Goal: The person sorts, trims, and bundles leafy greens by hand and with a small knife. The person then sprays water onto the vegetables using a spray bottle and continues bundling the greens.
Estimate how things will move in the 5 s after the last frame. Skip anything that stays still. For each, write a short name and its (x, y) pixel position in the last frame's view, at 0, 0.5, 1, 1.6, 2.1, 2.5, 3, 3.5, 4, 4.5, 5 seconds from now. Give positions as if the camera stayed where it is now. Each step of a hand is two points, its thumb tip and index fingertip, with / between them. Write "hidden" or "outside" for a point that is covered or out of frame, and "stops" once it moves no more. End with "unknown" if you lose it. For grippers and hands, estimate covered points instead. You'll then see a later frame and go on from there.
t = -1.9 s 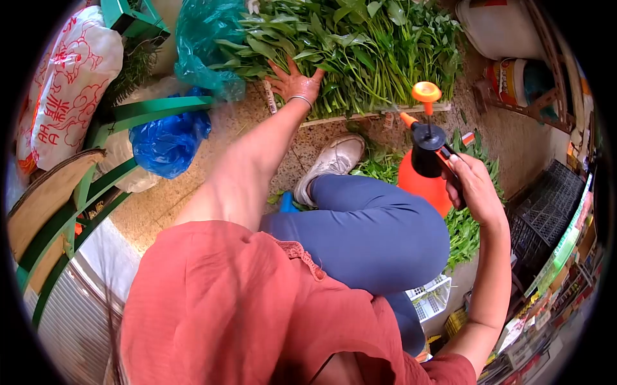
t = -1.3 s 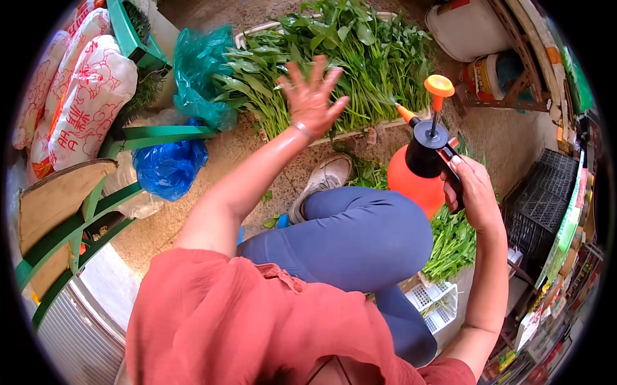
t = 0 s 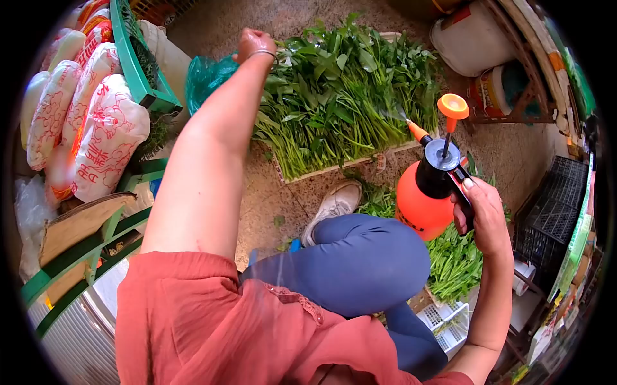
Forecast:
orange pump spray bottle: (429, 188) (433, 202) (419, 210) (424, 231) (419, 243) (425, 244) (444, 226) (439, 189) (391, 184) (398, 189) (429, 256)
left hand: (268, 37)/(263, 37) (312, 8)/(306, 3) (348, 163)/(337, 159) (365, 126)/(361, 86) (407, 144)/(411, 118) (373, 152)/(368, 146) (388, 111)/(387, 80) (389, 110)/(387, 76) (316, 100)/(279, 81) (315, 93)/(284, 78) (311, 95)/(304, 78)
right hand: (468, 180)/(457, 201) (478, 207)/(464, 225) (448, 211)/(441, 227) (453, 222)/(445, 238) (453, 245)/(441, 255) (464, 245)/(450, 256) (488, 229)/(474, 238) (492, 190)/(477, 203) (429, 183)/(425, 202) (437, 191)/(427, 209) (482, 277)/(463, 283)

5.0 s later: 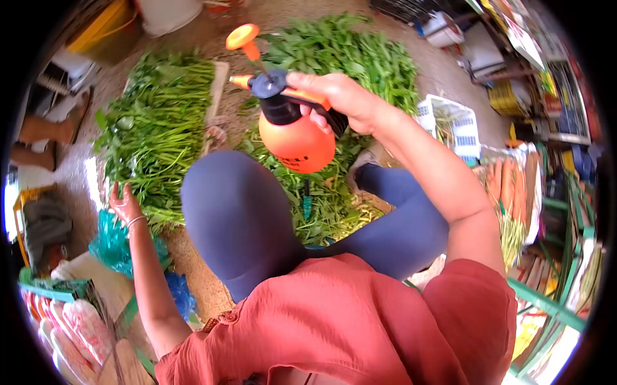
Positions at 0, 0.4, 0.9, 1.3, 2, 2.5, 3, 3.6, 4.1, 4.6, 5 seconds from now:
orange pump spray bottle: (291, 127) (420, 114) (431, 203) (402, 242) hidden hidden (383, 227) stops
bunch of leafy greens: hidden hidden hidden hidden hidden (372, 100) (350, 81) (333, 77) (313, 65) (314, 70) (307, 71)
left hand: (126, 182)/(116, 181) (147, 102)/(143, 91) (345, 40)/(344, 33) (438, 94)/(428, 85) (356, 90)/(352, 86) (309, 112)/(307, 111) (330, 86)/(334, 106) (334, 105)/(326, 99) (321, 87)/(323, 88) (321, 93)/(325, 95) (316, 91)/(318, 95)
right hand: (293, 78)/(302, 104) (473, 97)/(460, 102) (458, 197)/(448, 206) (405, 260)/(405, 257) (469, 138)/(464, 130) (381, 123)/(375, 121) (362, 122)/(363, 122) (340, 108)/(340, 108) (342, 144)/(347, 145) (375, 125)/(375, 125) (386, 113)/(400, 107)

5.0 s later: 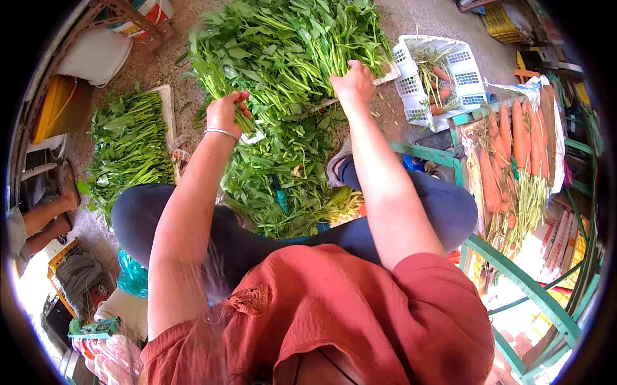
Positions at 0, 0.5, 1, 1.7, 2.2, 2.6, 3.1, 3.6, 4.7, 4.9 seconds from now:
bunch of leafy greens: (216, 75) (218, 75) (219, 71) (246, 76) (258, 82) (239, 86) (232, 86) (244, 80) stops
left hand: (235, 91)/(240, 93) (239, 90)/(242, 91) (239, 88)/(241, 88) (257, 92)/(265, 91) (260, 92)/(270, 89) (243, 101)/(255, 96) (238, 99)/(258, 93) (256, 96)/(266, 93) (249, 105)/(258, 96) (245, 105)/(258, 97)
right hand: (337, 78)/(355, 64) (332, 81)/(353, 63) (369, 51)/(373, 49) (282, 109)/(297, 84) (297, 86)/(292, 96) (308, 88)/(310, 89) (313, 88)/(304, 95) (297, 97)/(294, 97) (316, 82)/(328, 65) (325, 59)/(338, 51)

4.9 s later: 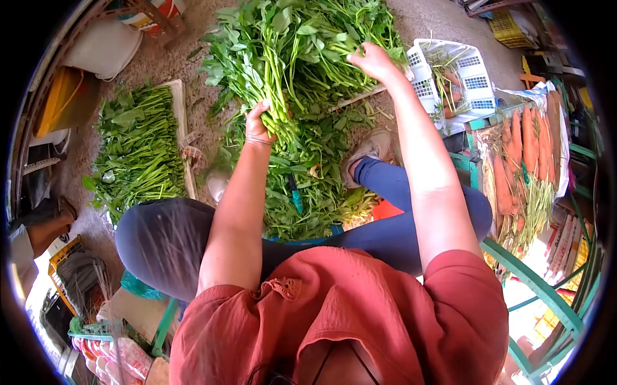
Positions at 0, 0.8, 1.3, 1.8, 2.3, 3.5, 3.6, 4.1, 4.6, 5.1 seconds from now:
bunch of leafy greens: (264, 72) (259, 77) (266, 66) (273, 75) (276, 85) (283, 80) (290, 76) (283, 77) (273, 86) (261, 91)
left hand: (266, 102)/(279, 94) (268, 99)/(281, 90) (295, 103)/(294, 99) (304, 124)/(298, 116) (295, 122)/(301, 113) (318, 108)/(332, 94) (321, 110)/(334, 97) (313, 121)/(319, 117) (309, 113)/(306, 114) (284, 95)/(299, 78)
right hand: (348, 59)/(360, 52) (328, 62)/(335, 66) (294, 85)/(314, 90) (307, 100)/(323, 109) (295, 106)/(316, 117) (377, 119)/(353, 107) (378, 125)/(353, 117) (324, 105)/(329, 92) (315, 107)/(311, 99) (294, 203)/(301, 198)

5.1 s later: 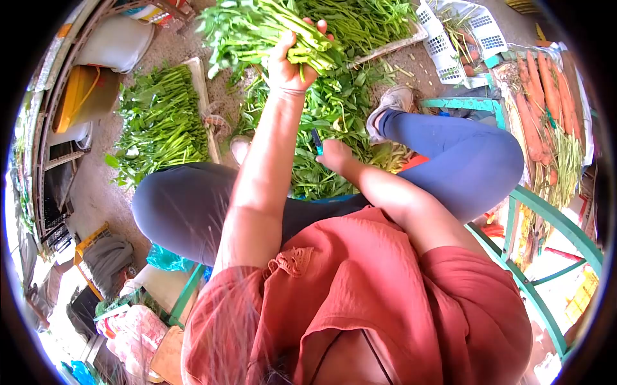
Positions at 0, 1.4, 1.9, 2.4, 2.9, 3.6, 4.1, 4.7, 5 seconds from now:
small teal-handled knife: (318, 144) (361, 58) (362, 76) (383, 64) (363, 90) (350, 109) (349, 95) (331, 132) (321, 143)
bunch of leafy greens: (268, 34) (293, 48) (296, 44) (303, 40) (322, 42) (309, 56) (302, 63) (298, 62) (298, 54)
left hand: (289, 33)/(302, 20) (336, 66)/(343, 65) (326, 71)/(345, 68) (341, 51)/(348, 49) (359, 30)/(366, 32) (339, 44)/(342, 43) (338, 61)/(342, 59) (323, 55)/(329, 51) (303, 54)/(319, 44)
right hand: (319, 158)/(326, 154) (346, 67)/(358, 73) (345, 81)/(355, 86) (363, 59)/(372, 69) (360, 91)/(369, 89) (345, 108)/(350, 105) (341, 101)/(341, 98) (328, 139)/(329, 144) (338, 124)/(350, 129)

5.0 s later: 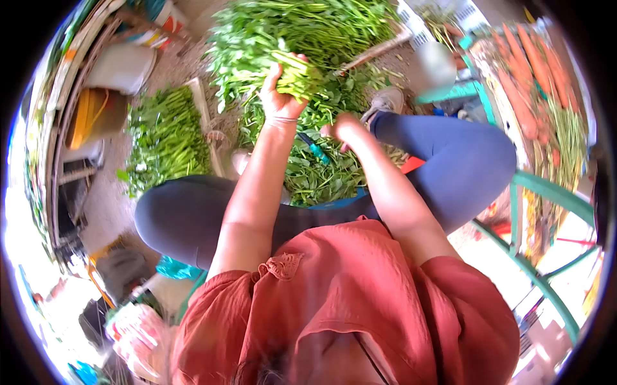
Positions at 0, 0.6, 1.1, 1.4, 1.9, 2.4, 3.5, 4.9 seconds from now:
bunch of leafy greens: (262, 65) (86, 126) (97, 180) (131, 160) (145, 141) stops
left hand: (274, 65)/(290, 54) (148, 79)/(152, 69) (132, 143)/(136, 135) (169, 139)/(176, 137) (169, 175)/(176, 169) (118, 177)/(121, 166) (263, 104)/(264, 100) (276, 104)/(277, 101)
right hand: (325, 128)/(338, 133) (136, 67)/(152, 63) (118, 141)/(128, 133) (164, 130)/(169, 117) (232, 99)/(235, 99) (367, 120)/(368, 119) (365, 132)/(368, 135) (374, 150)/(378, 148)

